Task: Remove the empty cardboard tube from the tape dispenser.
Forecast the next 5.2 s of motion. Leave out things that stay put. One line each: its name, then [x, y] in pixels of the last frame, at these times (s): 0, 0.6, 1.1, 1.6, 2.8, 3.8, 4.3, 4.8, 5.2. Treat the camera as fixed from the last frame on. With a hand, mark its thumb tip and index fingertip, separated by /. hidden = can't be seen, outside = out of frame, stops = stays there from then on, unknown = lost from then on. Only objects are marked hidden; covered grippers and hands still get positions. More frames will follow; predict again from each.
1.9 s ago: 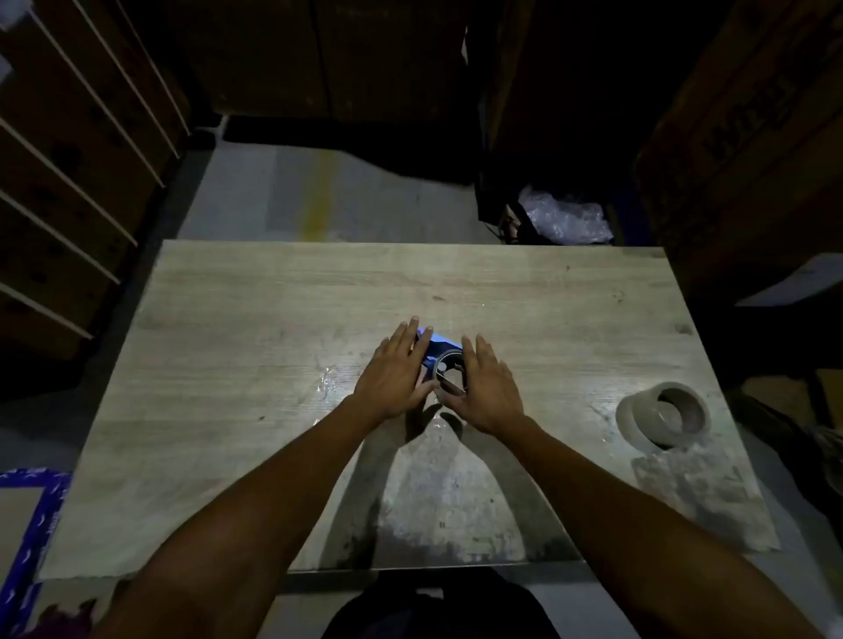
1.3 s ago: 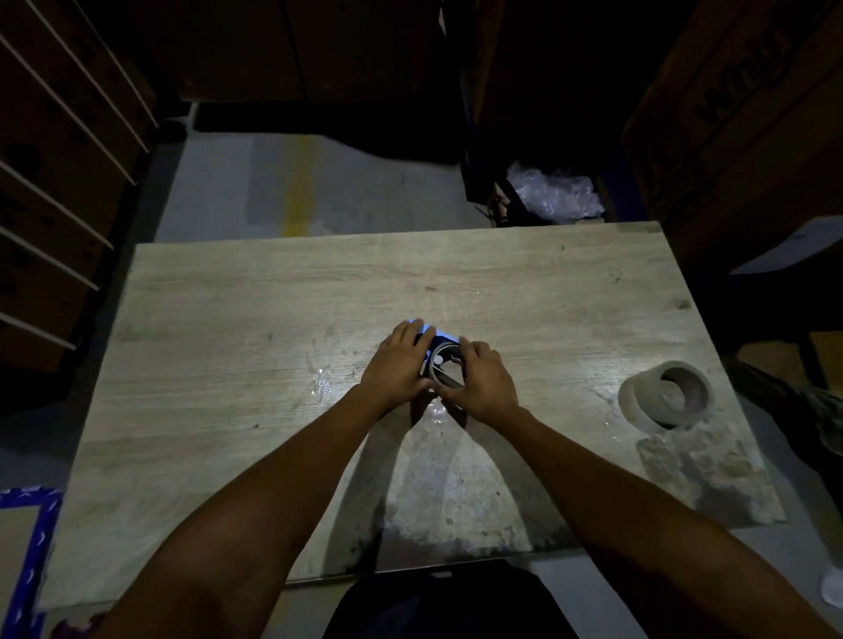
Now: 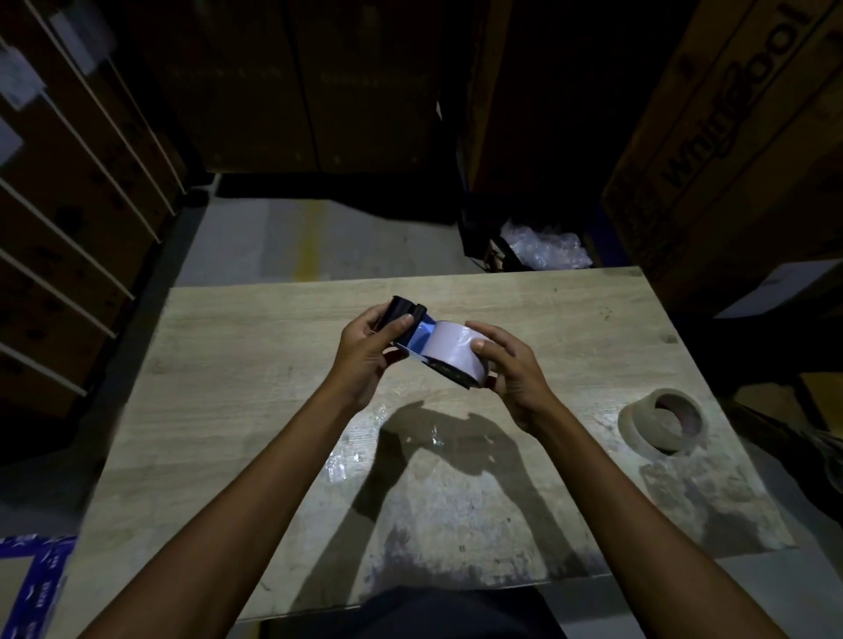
blue tape dispenser: [424, 337] [417, 326] [406, 334] [413, 342] [419, 329] [429, 330] [462, 323] [485, 321] [490, 337]
empty cardboard tube: [456, 353] [451, 337] [430, 355] [432, 367] [440, 362] [412, 345] [447, 344] [469, 348] [487, 370]
left hand: [407, 320]/[408, 307] [426, 332]/[421, 305] [426, 329]/[408, 311] [372, 306]/[414, 326] [445, 320]/[434, 315] [401, 316]/[431, 319] [424, 306]/[445, 324] [461, 294]/[479, 325] [456, 299]/[490, 343]
right hand: [473, 343]/[465, 326] [472, 323]/[450, 327] [460, 327]/[428, 340] [435, 326]/[422, 336] [452, 329]/[457, 315] [460, 324]/[448, 321] [475, 321]/[471, 308] [505, 313]/[493, 303] [504, 318]/[490, 310]

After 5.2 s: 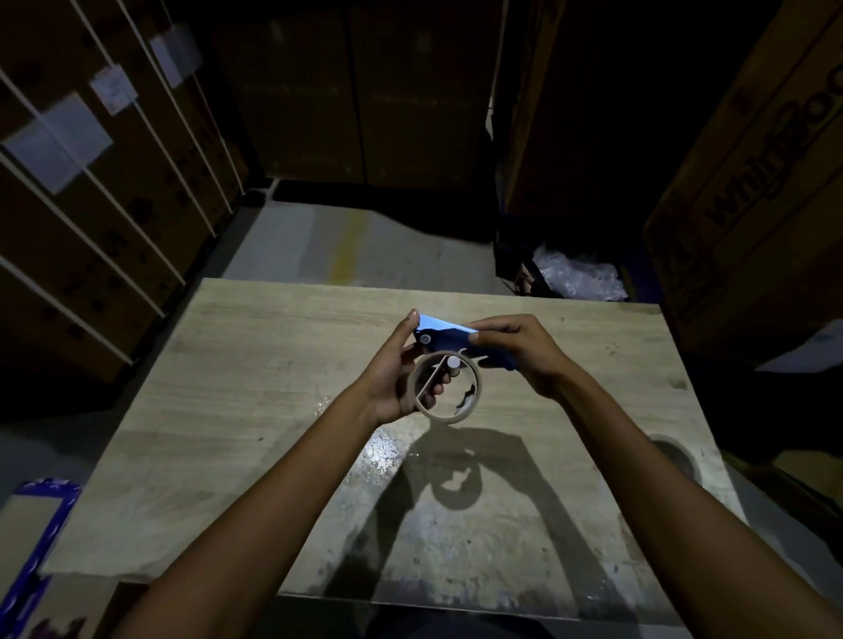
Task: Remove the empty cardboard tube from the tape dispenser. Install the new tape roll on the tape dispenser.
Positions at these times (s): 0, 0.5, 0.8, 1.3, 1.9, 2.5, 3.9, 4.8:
blue tape dispenser: [454, 354] [420, 329] [430, 328] [432, 336] [406, 343] [403, 349] [436, 339] [424, 354]
empty cardboard tube: [445, 386] [439, 356] [451, 350] [447, 355] [419, 359] [470, 359] [562, 379] [566, 380]
left hand: [424, 314]/[456, 361] [387, 315]/[432, 332] [407, 326]/[433, 330] [412, 331]/[420, 333] [382, 344]/[390, 347] [373, 341]/[380, 348] [417, 334]/[425, 337] [403, 348]/[410, 353]
right hand: [470, 338]/[460, 328] [461, 331]/[480, 307] [423, 382]/[463, 304] [421, 378]/[450, 332] [392, 365]/[443, 325] [442, 371]/[488, 330] [542, 386]/[574, 357] [429, 367]/[469, 335]

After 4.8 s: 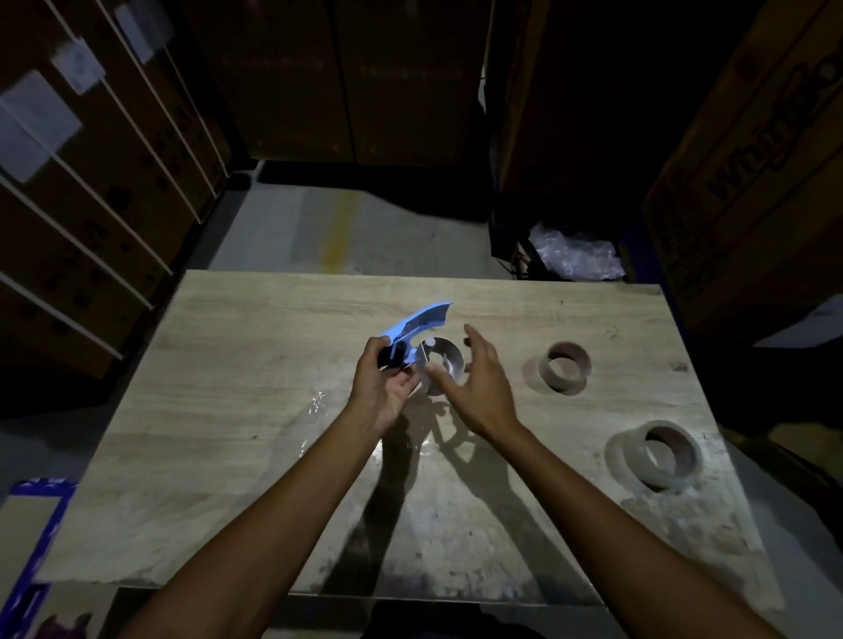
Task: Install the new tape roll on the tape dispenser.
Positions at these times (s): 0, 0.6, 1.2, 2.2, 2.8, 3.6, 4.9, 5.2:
blue tape dispenser: [420, 347] [403, 391] [398, 400] stops
clear packing tape roll: [663, 455] [663, 455] [663, 455] [663, 455] [659, 453] [644, 450] [427, 406] [408, 406]
left hand: [398, 342]/[405, 347] [382, 382]/[378, 390] [367, 424]/[377, 400] [446, 403]/[458, 400] [598, 430]/[608, 422] [630, 453]/[634, 432] [397, 381]/[408, 396] [378, 374]/[391, 390]
right hand: [425, 362]/[466, 326] [400, 429]/[412, 402] [402, 433]/[412, 399] [486, 424]/[498, 398] [643, 457]/[661, 434] [660, 475]/[651, 477] [434, 380]/[428, 394] [408, 373]/[403, 395]

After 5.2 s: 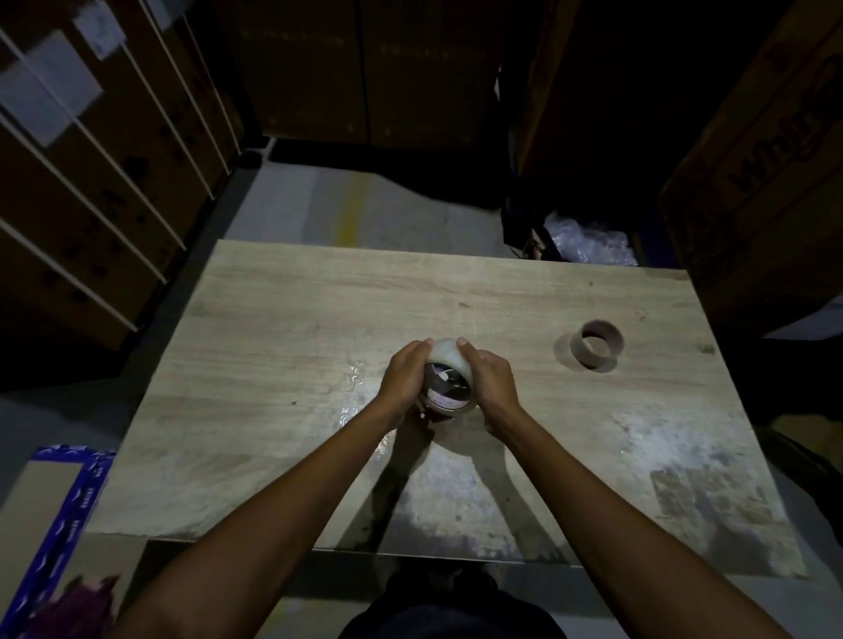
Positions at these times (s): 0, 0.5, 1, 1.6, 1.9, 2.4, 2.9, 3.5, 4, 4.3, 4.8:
clear packing tape roll: [447, 377] [451, 355] [458, 348] [458, 343] [467, 350] [486, 384] [458, 384] [458, 389] [456, 389] [456, 388] [452, 382]
left hand: [429, 340]/[441, 356] [406, 328]/[424, 343] [451, 366]/[436, 327] [436, 347]/[433, 336] [439, 360]/[440, 356] [426, 382]/[431, 384] [441, 374]/[444, 374] [423, 383]/[428, 392] [404, 379]/[406, 354] [406, 378]/[406, 354] [401, 389]/[406, 370]
right hand: [460, 339]/[452, 362] [488, 331]/[463, 356] [496, 340]/[468, 355] [471, 340]/[463, 348] [484, 346]/[474, 359] [518, 371]/[498, 382] [483, 364]/[466, 374] [476, 379]/[468, 377] [477, 391]/[473, 390] [483, 387]/[474, 383] [431, 399]/[448, 388]

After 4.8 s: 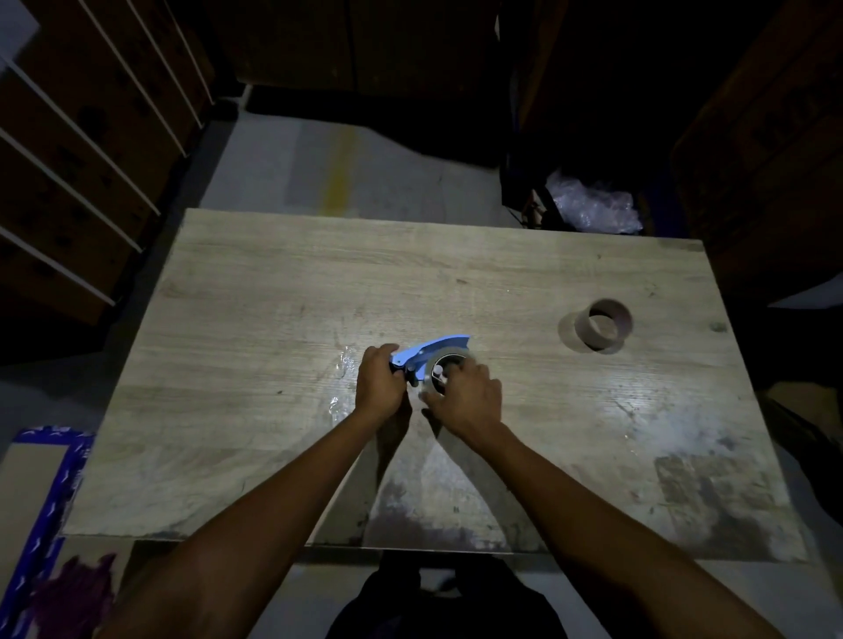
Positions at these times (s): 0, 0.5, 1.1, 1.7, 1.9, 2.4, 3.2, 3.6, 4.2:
blue tape dispenser: [429, 360] [421, 357] [398, 358] [392, 360] [394, 360] [410, 370] [428, 373] [439, 371] [470, 358]
clear packing tape roll: [449, 374] [438, 375] [417, 388] [422, 382] [424, 383] [441, 375] [447, 383] [463, 382] [478, 382]
left hand: [394, 377]/[399, 356] [403, 351]/[398, 344] [384, 340]/[421, 352] [374, 336]/[405, 353] [373, 335]/[409, 359] [409, 353]/[423, 375] [431, 401]/[440, 389] [445, 387]/[450, 383] [464, 388]/[467, 378]
right hand: [427, 389]/[444, 376] [430, 371]/[439, 374] [417, 341]/[425, 376] [406, 363]/[434, 372] [408, 364]/[434, 371] [427, 370]/[456, 359] [430, 385]/[464, 371] [448, 382]/[480, 371] [462, 408]/[485, 372]

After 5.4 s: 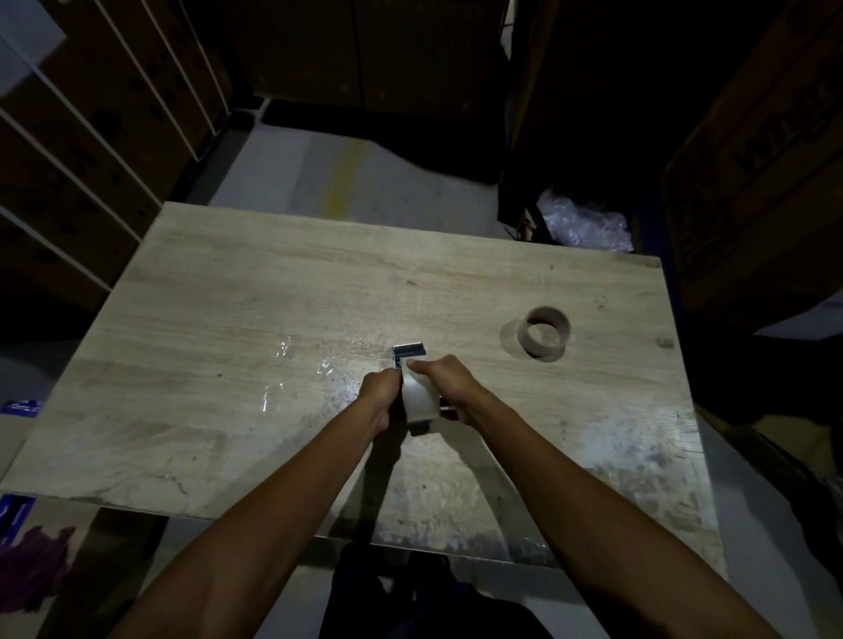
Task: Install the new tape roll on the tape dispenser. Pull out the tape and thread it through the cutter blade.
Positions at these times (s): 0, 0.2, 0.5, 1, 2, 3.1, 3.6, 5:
blue tape dispenser: [412, 375] [412, 381] [407, 380] [394, 382] [381, 385] stops
clear packing tape roll: [420, 390] [418, 387] [416, 388] [457, 390] [424, 400] [374, 391] stops
left hand: [410, 376]/[416, 381] [410, 375]/[419, 381] [409, 372]/[414, 385] [386, 364]/[388, 373] [363, 369]/[371, 374] [362, 369]/[369, 389] [374, 371]/[372, 377] [376, 369]/[380, 379]
right hand: [405, 359]/[416, 374] [407, 365]/[413, 385] [402, 359]/[409, 375] [426, 408]/[458, 362] [422, 370]/[447, 381] [386, 363]/[384, 386] [391, 369]/[394, 363] [373, 385]/[379, 361]

